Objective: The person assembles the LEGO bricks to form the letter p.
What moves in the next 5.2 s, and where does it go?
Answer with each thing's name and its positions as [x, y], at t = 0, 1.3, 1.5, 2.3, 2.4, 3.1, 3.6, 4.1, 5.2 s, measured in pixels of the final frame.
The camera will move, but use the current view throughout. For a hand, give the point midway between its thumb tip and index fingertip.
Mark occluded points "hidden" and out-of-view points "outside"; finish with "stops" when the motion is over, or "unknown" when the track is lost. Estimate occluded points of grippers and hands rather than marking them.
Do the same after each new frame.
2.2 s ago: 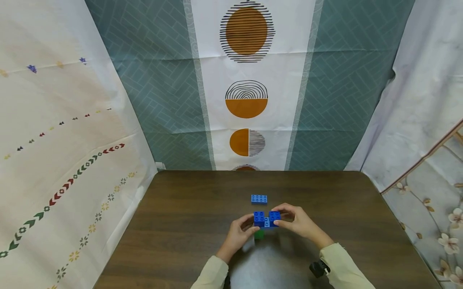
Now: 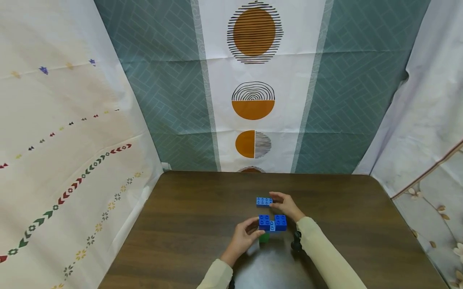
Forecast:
light blue rectangular brick: [264, 201] [266, 202] [267, 200] [274, 201] [274, 201] [274, 203] [273, 207] [272, 213] [271, 218]
right hand: [268, 200] [268, 203] [269, 202] [277, 201] [277, 202] [278, 203] [276, 206] [276, 213] [274, 218]

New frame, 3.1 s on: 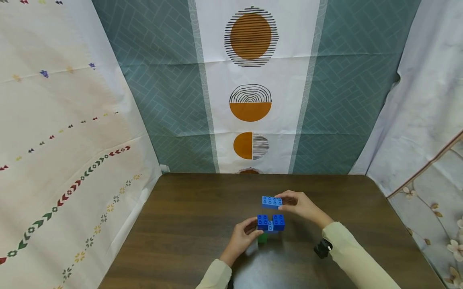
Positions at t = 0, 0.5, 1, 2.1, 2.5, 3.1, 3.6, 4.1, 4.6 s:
light blue rectangular brick: [272, 202] [270, 206] [270, 212] [269, 217] stops
right hand: [276, 203] [274, 206] [274, 212] [272, 218] stops

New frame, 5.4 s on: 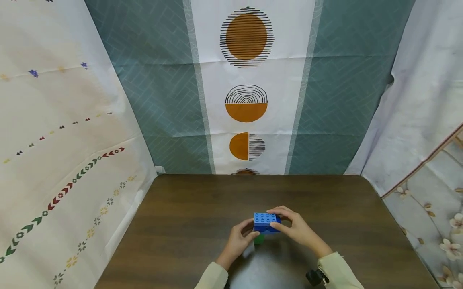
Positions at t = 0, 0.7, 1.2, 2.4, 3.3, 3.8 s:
dark blue square brick: [277, 224] [278, 224] [278, 224] [270, 213] stops
light blue rectangular brick: [265, 218] [266, 218] [265, 218] [260, 204] stops
left hand: [257, 226] [254, 228] [254, 228] [249, 219] stops
right hand: [269, 218] [278, 222] [277, 220] [274, 210] stops

